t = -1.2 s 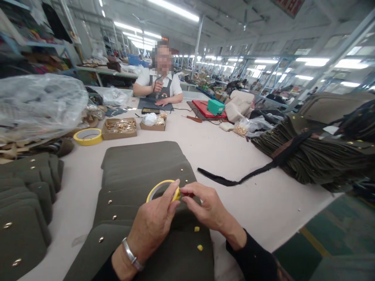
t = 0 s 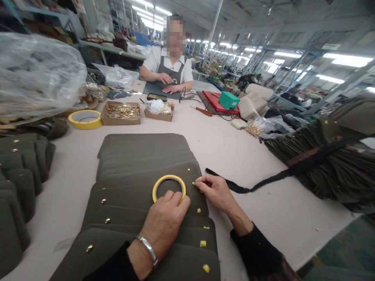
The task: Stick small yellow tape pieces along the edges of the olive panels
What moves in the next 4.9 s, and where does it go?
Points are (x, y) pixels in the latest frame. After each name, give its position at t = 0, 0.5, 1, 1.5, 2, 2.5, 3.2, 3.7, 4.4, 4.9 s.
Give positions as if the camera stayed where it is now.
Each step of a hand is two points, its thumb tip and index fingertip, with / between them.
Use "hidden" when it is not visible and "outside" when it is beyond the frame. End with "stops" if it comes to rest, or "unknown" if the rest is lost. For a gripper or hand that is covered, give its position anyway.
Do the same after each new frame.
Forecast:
thin yellow tape roll: (169, 190) (169, 192) (167, 195) (168, 199) (171, 196) (170, 194) (162, 185) (161, 184) (167, 194) (167, 196)
left hand: (181, 206)/(185, 207) (181, 207)/(184, 210) (183, 205)/(184, 208) (182, 206)/(191, 194) (186, 207)/(191, 195) (184, 207)/(187, 207) (175, 198)/(178, 199) (174, 194)/(176, 196) (181, 203)/(186, 196) (183, 205)/(186, 183)
right hand: (197, 183)/(196, 186) (196, 182)/(195, 172) (194, 182)/(193, 185) (202, 194)/(195, 193) (193, 204)/(188, 207) (194, 188)/(194, 191) (190, 175)/(190, 171) (190, 175)/(189, 177) (192, 179)/(188, 176) (190, 204)/(183, 206)

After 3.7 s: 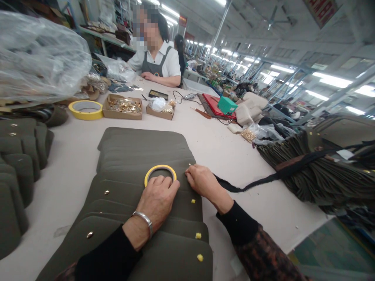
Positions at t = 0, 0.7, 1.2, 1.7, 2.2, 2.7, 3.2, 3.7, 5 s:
thin yellow tape roll: (161, 179) (167, 187) (168, 189) (168, 190) (166, 186) (165, 187) (163, 185) (167, 186) (174, 183)
left hand: (173, 189)/(174, 192) (180, 196)/(185, 190) (182, 198)/(187, 178) (182, 199)/(183, 201) (176, 200)/(178, 204) (176, 201)/(178, 204) (177, 197)/(178, 200) (177, 196)/(184, 192) (183, 197)/(193, 177)
right hand: (188, 173)/(187, 175) (190, 176)/(186, 173) (189, 198)/(183, 199) (191, 198)/(187, 201) (195, 201)/(194, 206) (193, 199)/(192, 188) (193, 200)/(189, 204) (206, 187)/(198, 184) (193, 196)/(188, 199)

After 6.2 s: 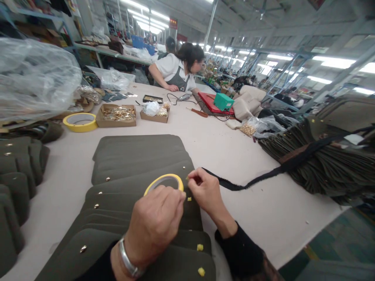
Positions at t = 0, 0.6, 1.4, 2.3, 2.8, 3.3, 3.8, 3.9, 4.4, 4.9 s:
thin yellow tape roll: (164, 191) (161, 183) (162, 184) (158, 183) (160, 185) (162, 182) (162, 178) (159, 179) stops
left hand: (181, 198)/(183, 202) (175, 194)/(179, 194) (176, 194)/(178, 197) (174, 189)/(176, 189) (173, 192)/(177, 172) (174, 190)/(179, 183) (175, 184)/(176, 188) (174, 187)/(174, 191) (172, 190)/(174, 193) (169, 192)/(173, 194)
right hand: (192, 183)/(189, 182) (195, 183)/(192, 174) (191, 189)/(190, 183) (192, 188)/(189, 192) (183, 189)/(177, 185) (184, 188)/(180, 193) (189, 173)/(189, 176) (190, 172)/(189, 175) (186, 174)/(184, 176) (184, 177)/(183, 181)

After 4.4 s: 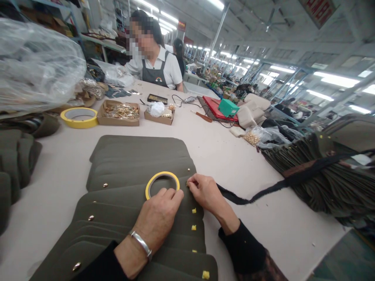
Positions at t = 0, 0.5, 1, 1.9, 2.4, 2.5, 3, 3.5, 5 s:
thin yellow tape roll: (163, 187) (162, 190) (161, 192) (171, 197) (172, 198) (169, 198) (164, 188) (166, 190) (171, 193)
left hand: (175, 201)/(177, 204) (172, 202)/(176, 205) (174, 203)/(177, 206) (185, 206)/(190, 185) (185, 207)/(188, 207) (185, 204)/(185, 208) (176, 201)/(178, 204) (179, 204)/(180, 206) (186, 201)/(189, 181)
right hand: (191, 183)/(188, 184) (188, 186)/(187, 190) (189, 181)/(188, 173) (195, 206)/(188, 201) (198, 207)/(192, 213) (197, 207)/(190, 210) (200, 194)/(199, 196) (197, 196)/(195, 199) (191, 199)/(184, 202)

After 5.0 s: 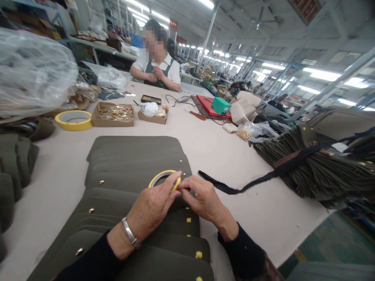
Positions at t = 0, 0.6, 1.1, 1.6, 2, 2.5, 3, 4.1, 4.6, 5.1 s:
thin yellow tape roll: (165, 184) (162, 182) (158, 183) (156, 183) (155, 182) (160, 181) (158, 182) (154, 174) (152, 179) (152, 179)
left hand: (178, 191)/(181, 173) (174, 191)/(176, 196) (168, 193)/(171, 197) (166, 191)/(170, 195) (171, 186)/(171, 190) (174, 188)/(178, 171) (173, 188)/(176, 187) (168, 182)/(170, 182) (168, 186)/(170, 186) (167, 188)/(169, 187)
right hand: (183, 189)/(177, 191) (183, 182)/(182, 183) (185, 174)/(183, 177) (188, 175)/(184, 177) (186, 174)/(184, 178) (182, 186)/(176, 182) (184, 188)/(177, 191) (183, 166)/(182, 166) (189, 188)/(186, 191) (188, 188)/(188, 177)

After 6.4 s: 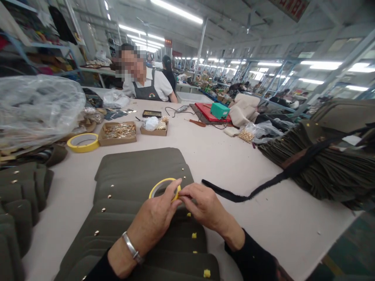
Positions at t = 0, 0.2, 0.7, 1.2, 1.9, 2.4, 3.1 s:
thin yellow tape roll: (165, 192) (167, 189) (167, 180) (163, 186) (161, 189) (158, 185) (166, 183)
left hand: (179, 200)/(182, 182) (179, 197)/(183, 192) (179, 184)/(180, 189) (173, 196)/(177, 199) (170, 196)/(175, 198) (172, 189)/(173, 193) (177, 189)/(181, 180)
right hand: (184, 198)/(179, 201) (187, 194)/(183, 198) (188, 175)/(189, 178) (186, 177)/(184, 181) (185, 179)/(183, 181) (191, 188)/(191, 195) (183, 187)/(180, 190)

